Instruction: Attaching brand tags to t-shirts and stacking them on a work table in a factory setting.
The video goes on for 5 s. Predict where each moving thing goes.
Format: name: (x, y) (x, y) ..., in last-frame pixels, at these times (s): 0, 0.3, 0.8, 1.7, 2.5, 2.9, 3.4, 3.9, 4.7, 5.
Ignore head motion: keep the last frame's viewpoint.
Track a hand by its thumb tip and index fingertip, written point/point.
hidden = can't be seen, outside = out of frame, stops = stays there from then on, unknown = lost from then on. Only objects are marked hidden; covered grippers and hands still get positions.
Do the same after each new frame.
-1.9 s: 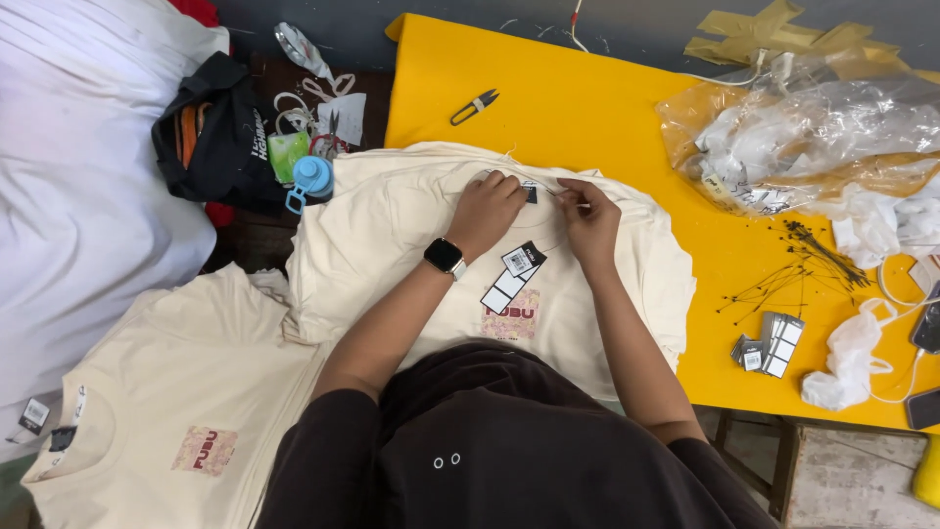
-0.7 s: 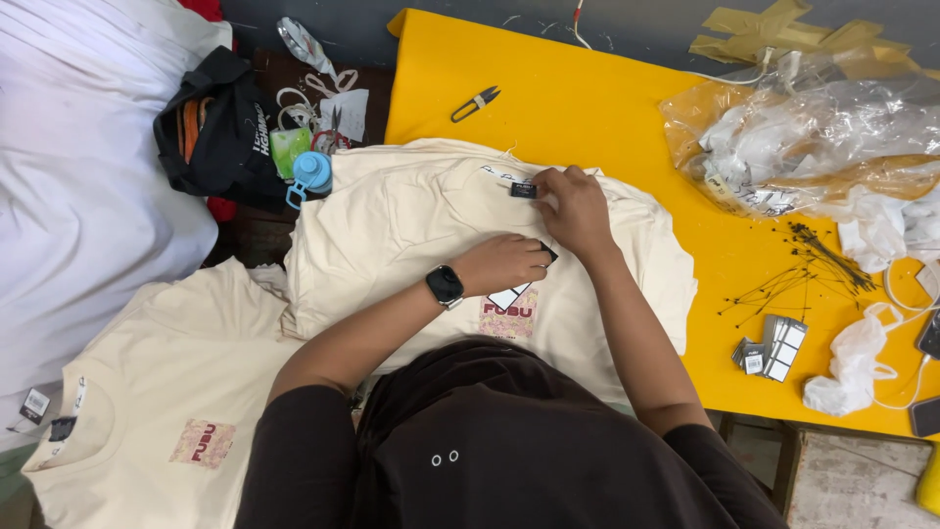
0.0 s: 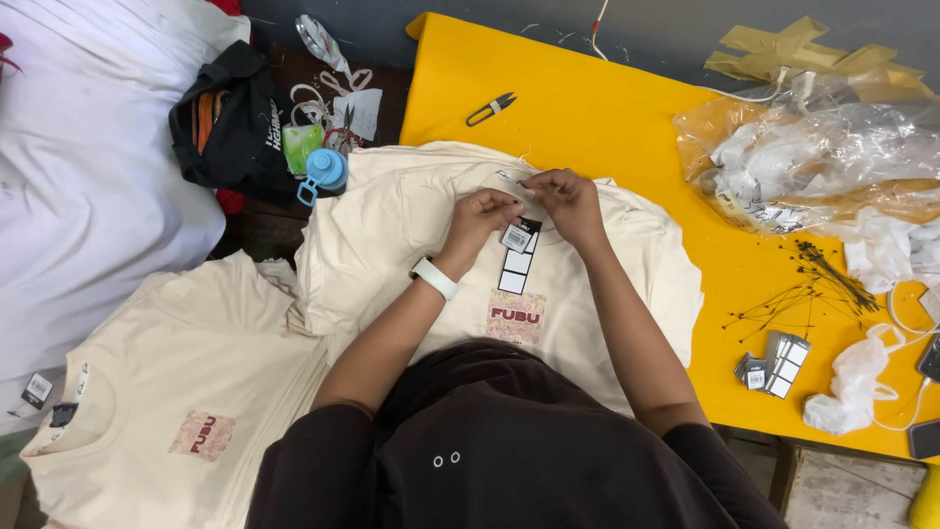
cream FUBU t-shirt: (499, 269) (499, 269) (499, 269) (499, 269) (499, 269) (503, 289) (500, 287) (499, 278) (290, 485) (185, 467)
bunch of black and white hang tags: (519, 253) (519, 253) (516, 252) (515, 237) (524, 245) (524, 245) (520, 259) (519, 273) hidden hidden
left hand: (521, 210)/(517, 201) (517, 207)/(514, 200) (515, 208)/(513, 201) (478, 186)/(481, 190) (436, 217)/(441, 189) (314, 267)/(311, 265) (357, 380)/(334, 372) (342, 368)/(335, 365) outside outside
right hand: (525, 191)/(524, 182) (528, 194)/(526, 198) (534, 195)/(527, 200) (580, 206)/(580, 204) (662, 340)/(673, 350) (654, 396)/(671, 401) (671, 394)/(676, 387) (693, 377)/(702, 382) (433, 348)/(420, 349) (488, 306)/(482, 290)

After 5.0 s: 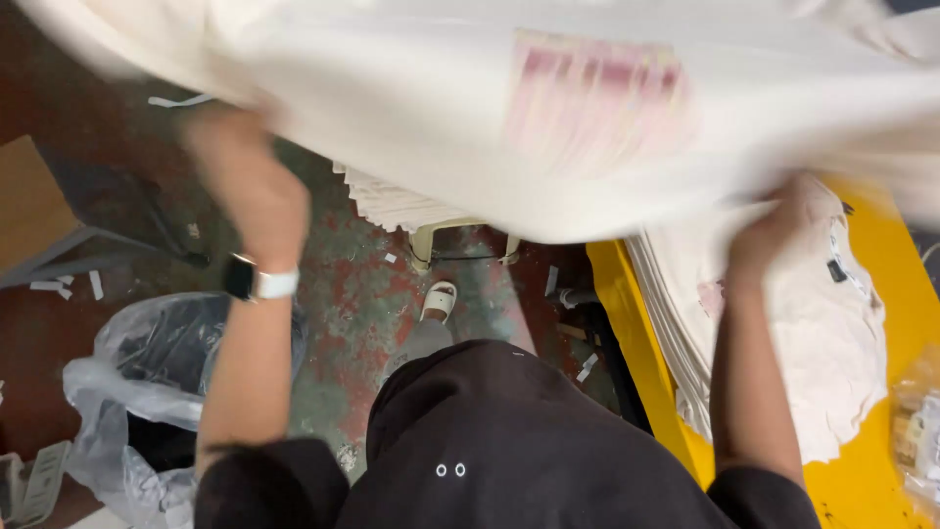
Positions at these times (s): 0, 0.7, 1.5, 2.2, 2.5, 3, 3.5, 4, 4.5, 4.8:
cream FUBU t-shirt: (543, 103) (480, 98) (660, 159) stops
small barcode tag: hidden hidden hidden hidden outside outside (837, 506) (832, 473) (854, 516) (845, 470)
long black and white hang tag: hidden hidden hidden hidden outside outside outside outside outside (818, 472)
left hand: (241, 178)/(233, 157) (236, 66)/(232, 63) (572, 124)/(626, 115) (856, 262)/(829, 337) (856, 429)/(850, 444) outside (841, 503)/(831, 505) (839, 477)/(832, 472) (862, 519)/(848, 508) (848, 475)/(853, 460)
right hand: (816, 234)/(824, 223) (732, 61)/(716, 52) (541, 243)/(544, 236) (799, 492)/(798, 492) outside outside outside outside outside outside

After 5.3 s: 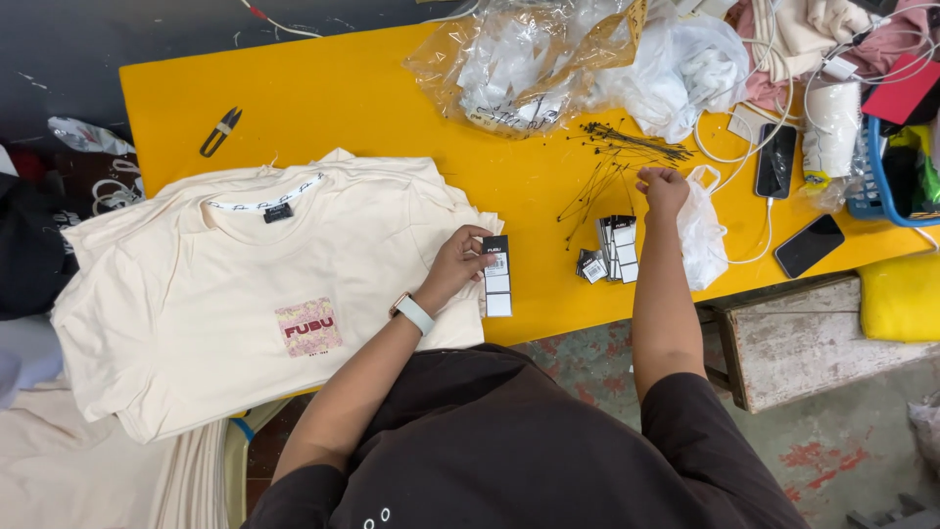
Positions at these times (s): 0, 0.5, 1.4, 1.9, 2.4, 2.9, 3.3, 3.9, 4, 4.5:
small barcode tag: (495, 257) (473, 240) (342, 274) (280, 277) (225, 282) (237, 284) (257, 281) (283, 278) stops
long black and white hang tag: (496, 276) (475, 263) (347, 300) (290, 312) (238, 309) (248, 312) (209, 290) (284, 305) stops
thin black tag string: (629, 184) (664, 159) (395, 280) (324, 280) (263, 290) (281, 279) (259, 287) (289, 219) (289, 218) (270, 217)
left hand: (496, 259)/(490, 236) (470, 244)/(464, 221) (341, 276)/(334, 256) (274, 283)/(270, 265) (223, 287)/(213, 268) (228, 289)/(220, 271) (247, 304)/(247, 302) (256, 253)/(249, 230) (252, 237)/(243, 214) (259, 225)/(255, 221)
right hand: (642, 169)/(648, 173) (692, 140)/(699, 142) (351, 265)/(347, 268) (285, 268)/(276, 274) (225, 273)/(211, 276) (233, 273)/(221, 273) (265, 287)/(258, 284) (294, 209)/(289, 203) (297, 212)/(285, 204) (280, 220)/(256, 202)

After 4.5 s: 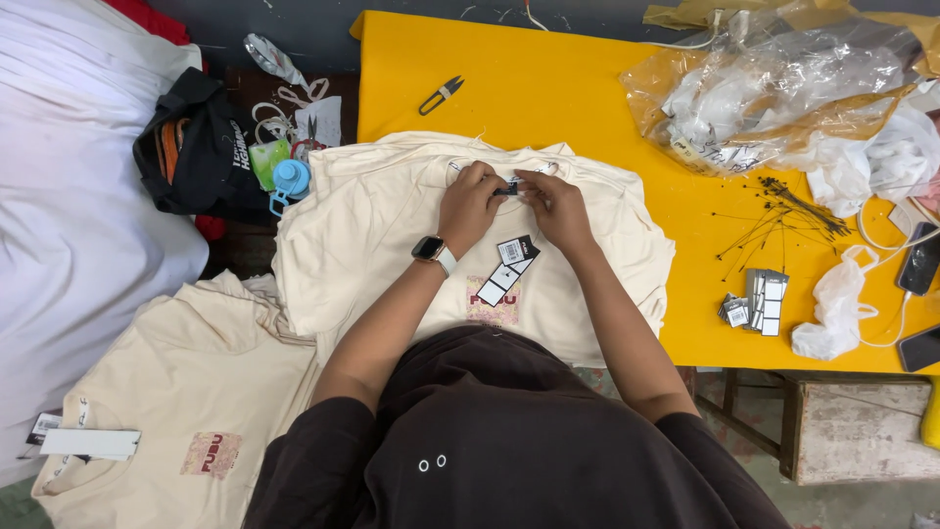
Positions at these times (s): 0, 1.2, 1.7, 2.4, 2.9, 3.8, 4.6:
cream FUBU t-shirt: (482, 260) (482, 260) (482, 260) (482, 260) (486, 267) (507, 310) (269, 448)
small barcode tag: (513, 250) (502, 224) (493, 217) (497, 230) (503, 231) (522, 307) hidden
long black and white hang tag: (504, 275) (503, 247) (501, 241) (503, 252) (508, 244) (530, 263) hidden
thin black tag string: (519, 191) (483, 184) (483, 190) (490, 202) (489, 202) hidden hidden
left hand: (503, 196)/(502, 190) (494, 207)/(491, 197) (476, 195)/(475, 189) (484, 205)/(482, 199) (281, 233)/(275, 228) (271, 492)/(262, 489) outside
right hand: (528, 196)/(518, 175) (483, 180)/(482, 179) (485, 189)/(487, 184) (492, 198)/(496, 187) (653, 350)/(667, 353) (800, 304)/(803, 298) (466, 369)/(449, 368)

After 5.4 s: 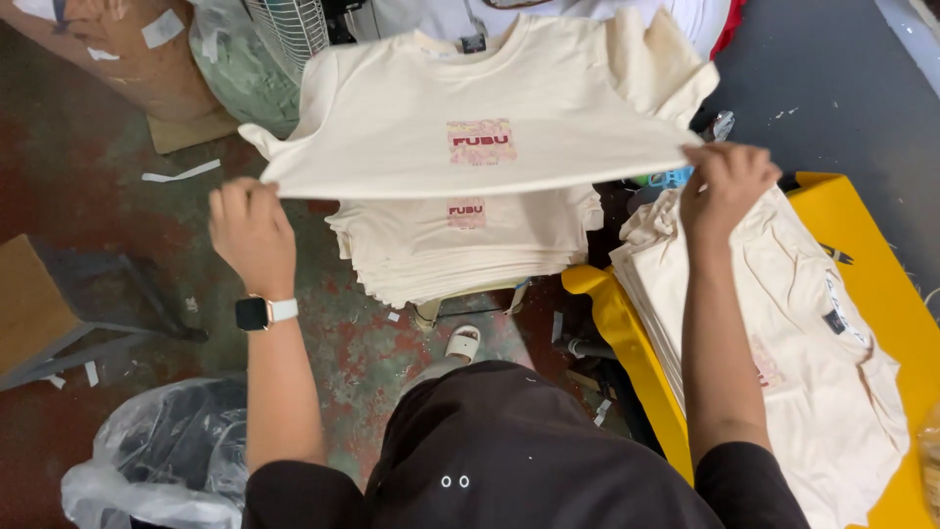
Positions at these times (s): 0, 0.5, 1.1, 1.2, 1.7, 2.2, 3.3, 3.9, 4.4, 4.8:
cream FUBU t-shirt: (482, 118) (470, 172) stops
small barcode tag: hidden hidden hidden hidden outside outside (932, 515) (876, 474) (900, 466) (913, 424)
long black and white hang tag: hidden hidden hidden hidden outside outside (876, 520) (834, 479) (859, 469) (874, 429)
left hand: (274, 192)/(277, 195) (453, 318)/(451, 311) (703, 333)/(708, 329) (721, 341)/(726, 336) outside outside outside (891, 480)/(896, 467) (909, 460)/(924, 457) (922, 419)/outside
right hand: (706, 164)/(684, 156) (571, 346)/(572, 341) (808, 502)/(824, 506) outside outside outside outside outside outside outside

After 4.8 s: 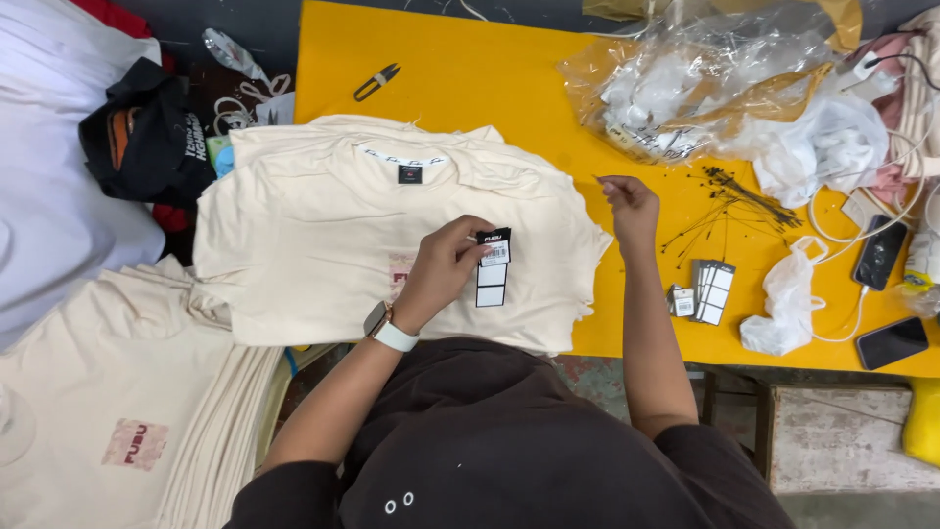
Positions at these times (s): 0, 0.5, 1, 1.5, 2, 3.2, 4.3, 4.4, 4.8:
small barcode tag: (493, 247) (436, 263) (388, 252) hidden hidden (412, 238) (412, 238) (412, 238) (421, 225)
long black and white hang tag: (492, 269) (435, 282) (390, 272) (396, 265) (351, 239) (398, 251) (398, 251) (398, 251) (414, 235)
thin black tag string: (602, 181) (452, 244) (403, 243) (395, 237) hidden (417, 176) (414, 173) (411, 176) (417, 186)
left hand: (485, 248)/(492, 228) (429, 257)/(434, 238) (383, 249)/(385, 232) (378, 249)/(386, 234) (393, 258)/(396, 262) (392, 177)/(396, 182) (397, 182)/(398, 182) (398, 183)/(399, 182) (422, 263)/(425, 264)
right hand: (609, 188)/(603, 182) (449, 240)/(446, 236) (404, 243)/(403, 244) (402, 241)/(401, 242) (406, 248)/(399, 241) (425, 186)/(422, 166) (423, 190)/(417, 161) (420, 190)/(415, 160) (423, 194)/(420, 175)

